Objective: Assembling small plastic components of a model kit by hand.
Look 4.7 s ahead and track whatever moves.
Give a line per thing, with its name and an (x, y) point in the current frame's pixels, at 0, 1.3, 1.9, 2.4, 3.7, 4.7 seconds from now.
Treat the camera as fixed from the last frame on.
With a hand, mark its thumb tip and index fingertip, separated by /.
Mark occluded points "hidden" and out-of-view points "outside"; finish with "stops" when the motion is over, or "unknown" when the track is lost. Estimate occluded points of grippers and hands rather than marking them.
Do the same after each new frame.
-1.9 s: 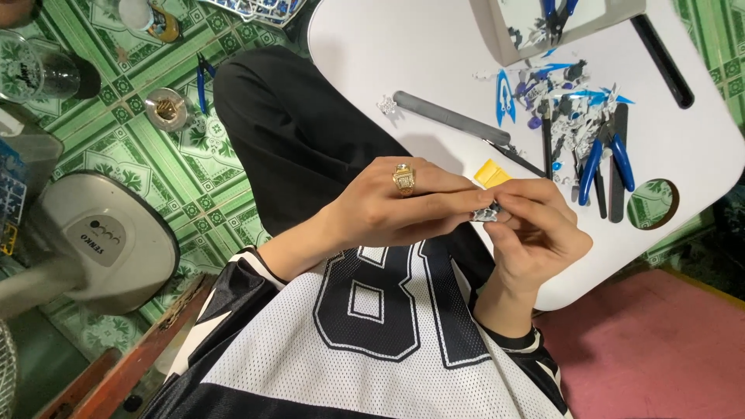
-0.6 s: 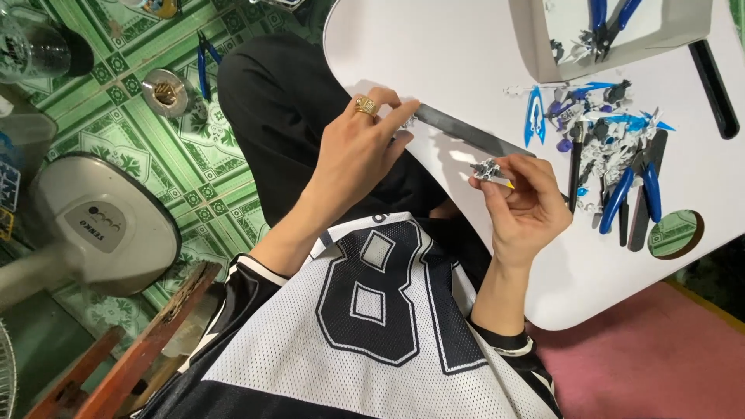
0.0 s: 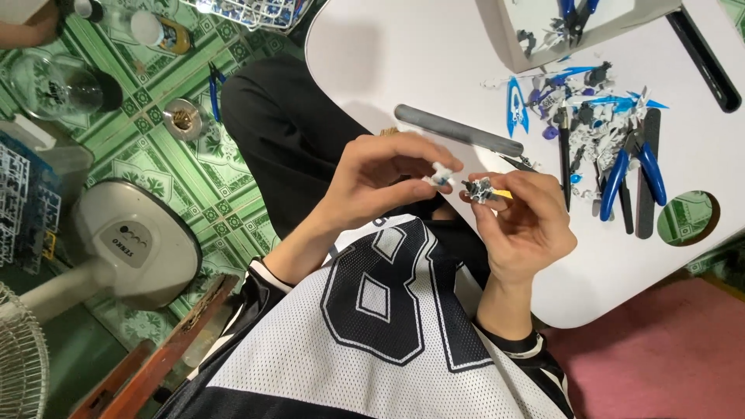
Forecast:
grey and white model subassembly: (478, 189) (480, 221) (479, 225) (482, 225) (491, 220) (483, 212)
small white plastic armor piece: (440, 176) (475, 229) (480, 227) (481, 224) (482, 226) (482, 218)
left hand: (437, 189)/(447, 160) (481, 241)/(494, 207) (476, 236)/(485, 204) (465, 226)/(480, 202) (459, 219)/(482, 214) (457, 222)/(482, 203)
right hand: (473, 198)/(513, 173) (469, 219)/(511, 202) (465, 228)/(510, 210) (472, 235)/(492, 221) (491, 221)/(496, 203) (488, 222)/(499, 201)

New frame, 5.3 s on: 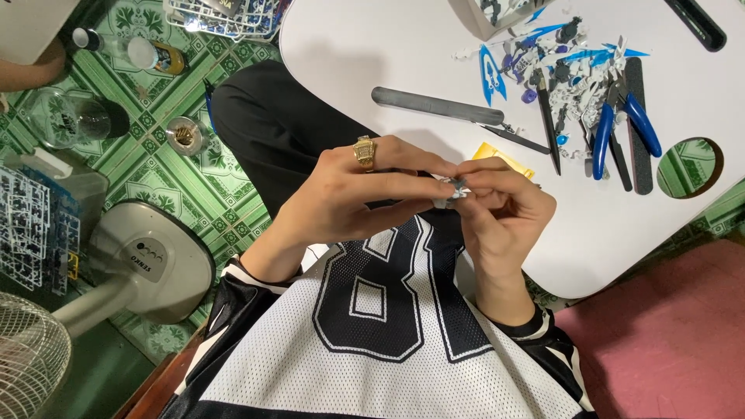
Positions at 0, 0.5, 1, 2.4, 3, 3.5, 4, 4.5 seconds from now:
grey and white model subassembly: (456, 189) (450, 202) (450, 204) (449, 196) (454, 190) (458, 202) (460, 194) (450, 192)
small white plastic armor piece: (443, 196) (437, 205) (440, 211) (442, 201) (447, 194) (452, 207) (454, 196) (446, 193)
left hand: (431, 207)/(447, 196) (433, 218)/(439, 189) (428, 220)/(432, 206) (435, 229)/(438, 184) (438, 211)/(447, 183) (435, 220)/(443, 197) (442, 217)/(452, 178) (443, 209)/(450, 172)
right hand: (460, 202)/(471, 181) (440, 214)/(470, 194) (445, 219)/(471, 200) (453, 216)/(468, 181) (453, 208)/(474, 191) (459, 214)/(477, 191) (456, 206)/(473, 172) (461, 200)/(474, 174)

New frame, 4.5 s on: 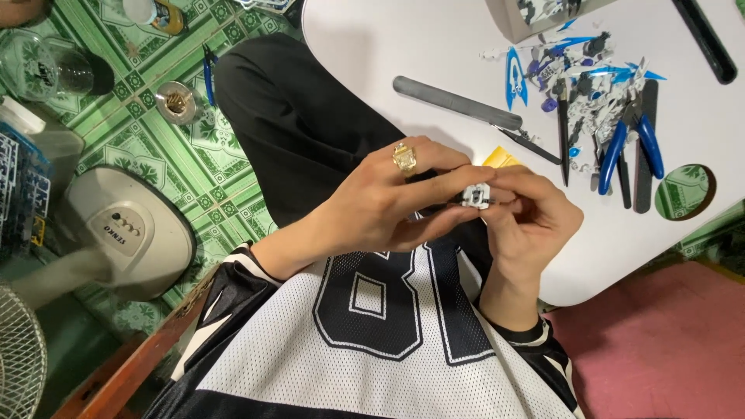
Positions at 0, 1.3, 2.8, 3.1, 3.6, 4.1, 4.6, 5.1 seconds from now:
grey and white model subassembly: (477, 197) (489, 204) (473, 216) (471, 218) (470, 216) (473, 216) (482, 201) (482, 202)
small white plastic armor piece: (474, 197) (492, 201) (471, 221) (468, 222) (468, 219) (470, 218) (480, 203) (481, 205)
left hand: (472, 213)/(490, 176) (467, 225)/(474, 211) (467, 239)/(474, 208) (470, 236)/(476, 205) (477, 221)/(487, 200) (477, 220)/(486, 201) (481, 212)/(486, 186) (478, 215)/(488, 202)
right hand: (485, 205)/(497, 181) (501, 209)/(508, 190) (479, 225)/(497, 204) (483, 219)/(491, 223) (488, 209)/(490, 219) (486, 212)/(491, 215) (498, 202)/(506, 198) (490, 203)/(505, 203)

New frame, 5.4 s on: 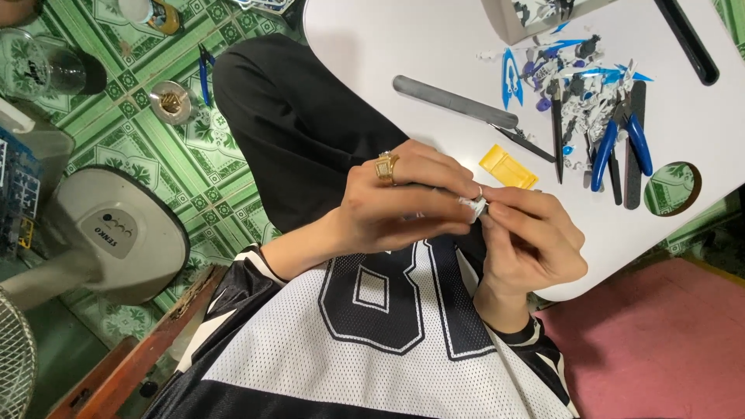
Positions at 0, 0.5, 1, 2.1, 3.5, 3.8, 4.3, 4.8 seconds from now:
grey and white model subassembly: (475, 208) (472, 210) (483, 217) (491, 206) (483, 152) (470, 150) (471, 121) (404, 82)
small white plastic armor piece: (473, 208) (474, 213) (480, 221) (484, 209) (488, 153) (476, 150) (489, 139) (466, 144)
left hand: (471, 224)/(474, 212) (465, 221)/(473, 196) (469, 224)/(481, 209) (476, 222)/(494, 191) (475, 164)/(496, 139) (465, 156)/(475, 138) (471, 135)/(477, 112) (404, 97)/(410, 76)
right hand: (485, 205)/(495, 216) (473, 230)/(494, 196) (476, 230)/(495, 207) (497, 215)/(499, 178) (477, 159)/(491, 143) (467, 158)/(476, 144) (489, 150)/(486, 130) (493, 139)/(492, 125)

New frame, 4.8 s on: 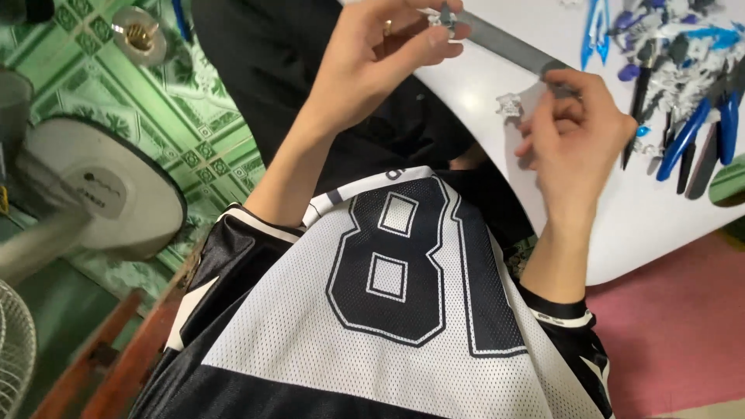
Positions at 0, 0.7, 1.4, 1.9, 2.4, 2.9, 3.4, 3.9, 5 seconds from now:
grey and white model subassembly: (443, 20) (383, 113) (423, 140) (525, 181) (558, 190) (554, 189) (543, 186) (541, 195) (541, 194)
tiny dark grey plastic part: hidden hidden (474, 165) (530, 182) (546, 178) (551, 178) (547, 176) (560, 194) (539, 180)
left hand: (441, 42)/(452, 11) (395, 130)/(397, 90) (430, 165)/(426, 116) (508, 201)/(520, 151) (534, 203)/(552, 165) (529, 204)/(547, 166) (527, 203)/(547, 164) (520, 214)/(536, 173) (518, 221)/(527, 172)
right hand: (542, 97)/(543, 79) (418, 116)/(423, 89) (462, 166)/(474, 152) (524, 185)/(538, 180) (543, 178)/(554, 177) (574, 172)/(564, 173) (559, 167)/(559, 173) (559, 176)/(569, 194) (533, 191)/(562, 184)

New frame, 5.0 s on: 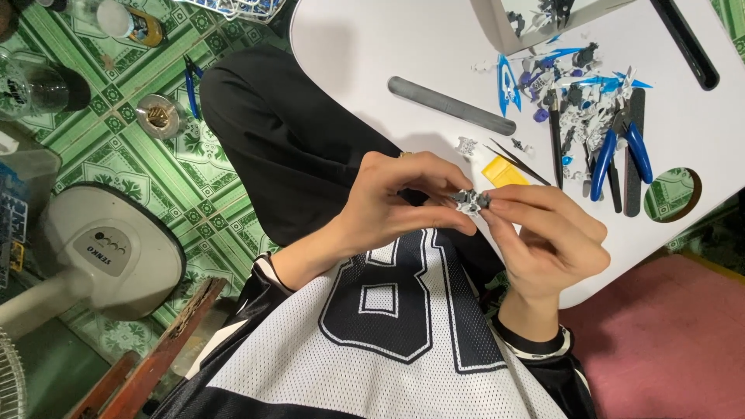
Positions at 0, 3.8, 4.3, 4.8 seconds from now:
grey and white model subassembly: (468, 203) (423, 95) stops
left hand: (464, 230)/(464, 191) (241, 142)/(232, 144) (202, 195)/(192, 192) (409, 110)/(418, 80)
right hand: (481, 210)/(500, 201) outside unknown

